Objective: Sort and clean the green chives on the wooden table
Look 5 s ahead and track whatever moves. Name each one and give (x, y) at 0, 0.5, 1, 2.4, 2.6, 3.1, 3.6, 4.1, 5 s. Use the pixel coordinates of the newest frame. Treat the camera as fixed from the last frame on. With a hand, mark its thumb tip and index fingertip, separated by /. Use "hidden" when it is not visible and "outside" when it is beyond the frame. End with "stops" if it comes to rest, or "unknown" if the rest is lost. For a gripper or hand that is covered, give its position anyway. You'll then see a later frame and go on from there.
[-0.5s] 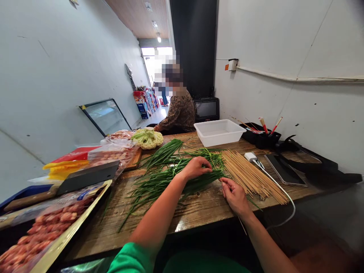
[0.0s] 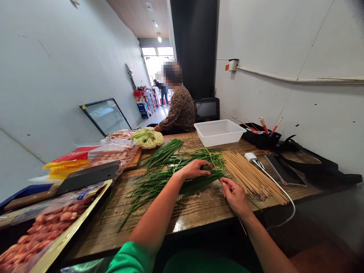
bunch of green chives: (204, 180) (203, 179) (205, 179) (204, 178) (205, 178) (210, 150) (222, 142) (211, 191) (204, 182)
bamboo skewer: (240, 220) (240, 220) (241, 220) (240, 220) (241, 220) (247, 169) (262, 154) (252, 219) (235, 213)
left hand: (211, 173)/(211, 170) (200, 150)/(205, 151) (207, 160)/(209, 158) (205, 167)/(213, 166) (205, 167)/(208, 167) (207, 169)/(211, 159) (176, 157)/(178, 159) (206, 162)/(208, 160) (211, 170)/(232, 170)
right hand: (222, 183)/(218, 180) (222, 183)/(218, 180) (222, 184)/(218, 181) (222, 183)/(218, 180) (222, 184)/(219, 181) (232, 151)/(226, 146) (248, 152)/(242, 143) (236, 190)/(231, 185) (220, 188)/(213, 191)

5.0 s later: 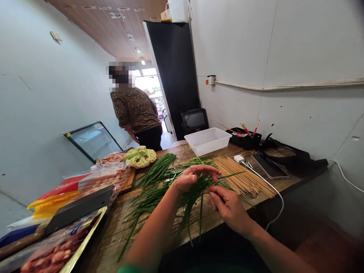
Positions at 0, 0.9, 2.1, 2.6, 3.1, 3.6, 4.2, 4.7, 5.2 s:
bunch of green chives: (196, 190) (195, 192) (195, 195) (193, 197) (188, 197) (200, 211) (207, 206) stops
bamboo skewer: (226, 212) (229, 210) (230, 209) (222, 206) (212, 205) (254, 250) (247, 229) (253, 241) (252, 242)
left hand: (198, 177)/(219, 174) (206, 184)/(207, 190) (211, 182)/(210, 182) (213, 183)/(202, 187) (200, 196)/(196, 197) (171, 230)/(174, 224) (207, 185)/(207, 184) (205, 177)/(207, 176) (207, 176)/(209, 176)
right hand: (211, 193)/(206, 196) (215, 191)/(210, 190) (216, 188)/(213, 193) (212, 191)/(208, 192) (201, 191)/(202, 193) (223, 202)/(221, 198) (228, 201)/(224, 189) (225, 197)/(221, 186) (226, 198)/(221, 184)

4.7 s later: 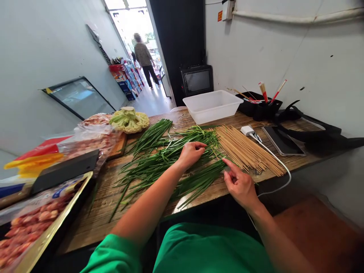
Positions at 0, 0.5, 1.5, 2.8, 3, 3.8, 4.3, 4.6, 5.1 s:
bamboo skewer: (250, 218) (249, 219) (244, 211) (245, 211) (245, 212) (247, 219) stops
left hand: (205, 149)/(207, 148) (207, 148)/(209, 147) (207, 149)/(210, 147) (209, 153)/(213, 151) (214, 165)/(220, 164) (203, 152)/(203, 153) (206, 148)/(209, 147) stops

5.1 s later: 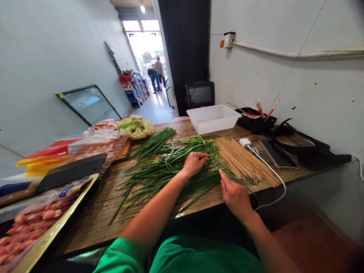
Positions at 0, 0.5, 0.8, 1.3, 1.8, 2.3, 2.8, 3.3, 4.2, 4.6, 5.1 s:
left hand: (208, 157)/(211, 157) (208, 158)/(211, 157) (209, 160)/(212, 160) (204, 162)/(205, 162) (205, 160)/(204, 163) (207, 158)/(209, 161) (207, 159)/(210, 160) (207, 159)/(210, 160) (207, 158)/(210, 158) (207, 159)/(210, 157) (212, 166)/(216, 166)

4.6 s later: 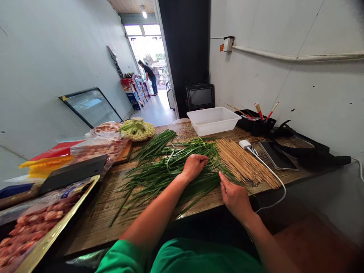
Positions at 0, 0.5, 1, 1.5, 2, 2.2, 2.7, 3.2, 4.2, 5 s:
left hand: (207, 160)/(210, 159) (212, 167)/(216, 168) (203, 167)/(203, 167) (200, 166)/(201, 169) (203, 160)/(206, 160) (205, 160)/(208, 160) (206, 160)/(209, 160) (207, 162)/(211, 162) (200, 162)/(200, 163) (205, 162)/(206, 162)

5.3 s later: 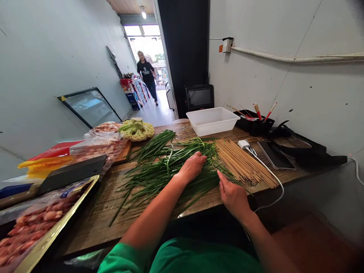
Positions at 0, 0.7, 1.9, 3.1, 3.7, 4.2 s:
right hand: (222, 183)/(218, 171) (221, 184)/(217, 171) (222, 181)/(222, 172) (221, 182)/(221, 183) stops

